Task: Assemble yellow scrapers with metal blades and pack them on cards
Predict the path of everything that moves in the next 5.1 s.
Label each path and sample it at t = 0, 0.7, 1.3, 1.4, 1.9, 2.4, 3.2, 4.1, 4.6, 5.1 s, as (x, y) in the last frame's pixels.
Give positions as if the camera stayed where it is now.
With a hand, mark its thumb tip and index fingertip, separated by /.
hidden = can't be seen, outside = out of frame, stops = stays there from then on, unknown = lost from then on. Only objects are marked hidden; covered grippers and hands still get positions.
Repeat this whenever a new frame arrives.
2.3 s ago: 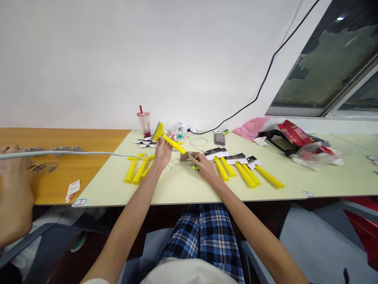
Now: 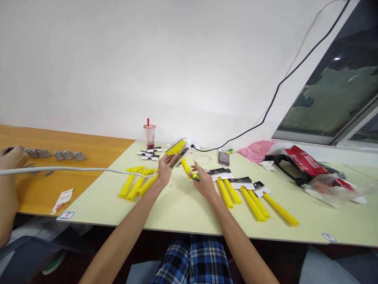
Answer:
yellow scraper with blade: (182, 159) (185, 160) (187, 163) (187, 164) (184, 165) (193, 162) (190, 162) (194, 160) (193, 161) (213, 185)
black and white packaging card: (180, 156) (184, 147) (185, 155) (185, 155) (178, 158) (182, 156) (180, 153) (190, 152) (185, 150) (202, 175)
green and yellow screwdriver: (195, 176) (201, 172) (205, 173) (205, 174) (204, 174) (209, 172) (203, 175) (203, 174) (203, 173) (226, 199)
left hand: (179, 154)/(177, 152) (168, 138)/(179, 138) (176, 146)/(180, 145) (177, 146)/(180, 145) (178, 150)/(176, 154) (177, 147)/(179, 147) (178, 153)/(176, 144) (186, 150)/(192, 146) (179, 146)/(186, 141) (203, 171)/(202, 168)
right hand: (190, 173)/(192, 159) (196, 169)/(196, 165) (201, 169)/(198, 165) (201, 169)/(198, 165) (198, 171)/(196, 165) (203, 168)/(203, 164) (197, 169)/(197, 164) (199, 170)/(200, 165) (200, 170)/(200, 162) (224, 200)/(224, 195)

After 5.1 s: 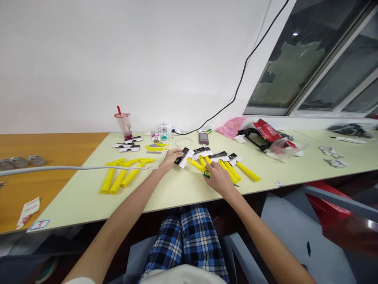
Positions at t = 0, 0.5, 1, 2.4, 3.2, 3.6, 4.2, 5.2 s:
yellow scraper with blade: (196, 164) (201, 163) (206, 168) stops
black and white packaging card: (184, 157) (192, 157) stops
green and yellow screwdriver: (207, 174) (205, 167) (172, 158) (173, 161) (174, 159) (175, 161) (175, 161) hidden
yellow scraper handle: (133, 174) (133, 174) (130, 175) (133, 177) (121, 163) (144, 135) (182, 139) (172, 149)
left hand: (185, 153)/(184, 151) (189, 153)/(189, 151) (128, 185)/(132, 181) (132, 184)/(131, 177) (113, 180)/(111, 173) (138, 151)/(139, 147) (156, 157)/(157, 157) (159, 169)/(157, 169)
right hand: (206, 175)/(205, 170) (198, 165)/(199, 164) (167, 158)/(168, 154) (173, 165)/(170, 159) (173, 161)/(171, 159) (173, 142)/(170, 144) (177, 138)/(181, 145) (170, 144)/(170, 146)

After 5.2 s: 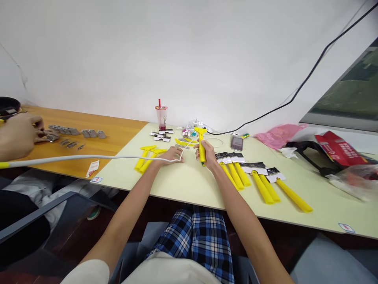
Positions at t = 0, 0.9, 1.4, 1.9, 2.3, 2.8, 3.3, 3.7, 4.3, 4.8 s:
yellow scraper handle: (201, 145) (195, 157) (195, 159) (197, 160) (198, 161) (198, 161) (198, 162) (198, 162) (198, 161) (202, 159)
left hand: (184, 162)/(182, 161) (187, 148)/(183, 150) (188, 144)/(185, 143) (193, 151)/(193, 151) (177, 150)/(177, 150) (179, 160)/(179, 159) (179, 158)/(179, 159) (180, 157)/(179, 157) (177, 149)/(176, 149) (169, 158)/(170, 157)
right hand: (200, 140)/(199, 142) (192, 146)/(195, 148) (190, 149)/(190, 147) (192, 150)/(191, 145) (194, 150)/(194, 148) (195, 150)/(196, 149) (194, 150)/(197, 148) (195, 150)/(196, 148) (196, 150)/(196, 148) (202, 147)/(204, 146)

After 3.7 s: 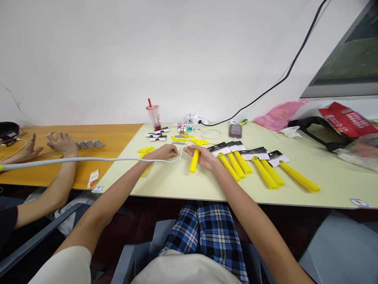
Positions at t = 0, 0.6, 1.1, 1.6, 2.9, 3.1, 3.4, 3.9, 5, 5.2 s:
yellow scraper handle: (196, 157) (196, 156) (199, 153) (200, 150) (199, 153) stops
left hand: (177, 155)/(177, 155) (173, 147)/(173, 147) (166, 157)/(167, 156) (166, 157)/(166, 157) (166, 158)/(168, 158) (166, 158)/(167, 159) (166, 158)/(167, 159) (167, 159)/(169, 158) (175, 144)/(175, 145) (193, 143)/(194, 144)
right hand: (191, 145)/(191, 144) (192, 145)/(191, 143) (197, 141)/(199, 140) (200, 139)/(200, 134) (197, 142)/(198, 139) stops

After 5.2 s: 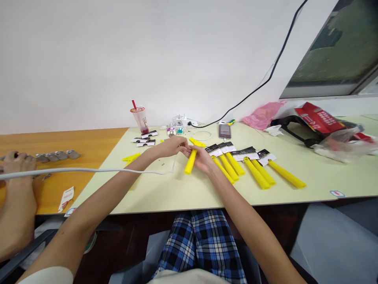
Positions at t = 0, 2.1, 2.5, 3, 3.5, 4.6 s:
yellow scraper handle: (191, 159) (191, 158) (193, 156) (196, 153) stops
left hand: (184, 148)/(185, 149) (184, 155)/(186, 154) (188, 156)/(188, 156) (189, 157)/(184, 155) (188, 154)/(184, 156) (188, 138)/(182, 148)
right hand: (188, 147)/(187, 143) (185, 144)/(188, 146) (193, 141)/(190, 144) (197, 139)/(192, 141) (194, 136)/(195, 141) (187, 141)/(194, 145)

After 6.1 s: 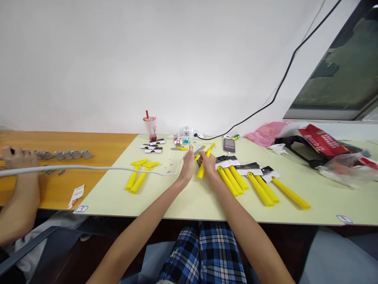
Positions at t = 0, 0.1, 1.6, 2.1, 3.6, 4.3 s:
yellow scraper handle: hidden hidden (200, 162) (194, 166) (195, 170) (196, 171)
yellow clamp plate: (197, 157) (191, 150) (180, 144) (179, 146) (184, 153) (187, 154)
metal blade: (200, 149) (200, 148) (182, 142) (190, 145) (191, 150) (192, 150)
left hand: (191, 149)/(196, 146) (196, 151)/(197, 146) (177, 144)/(178, 143) (183, 143)/(180, 146) (186, 147)/(183, 152) (191, 151)/(189, 152)

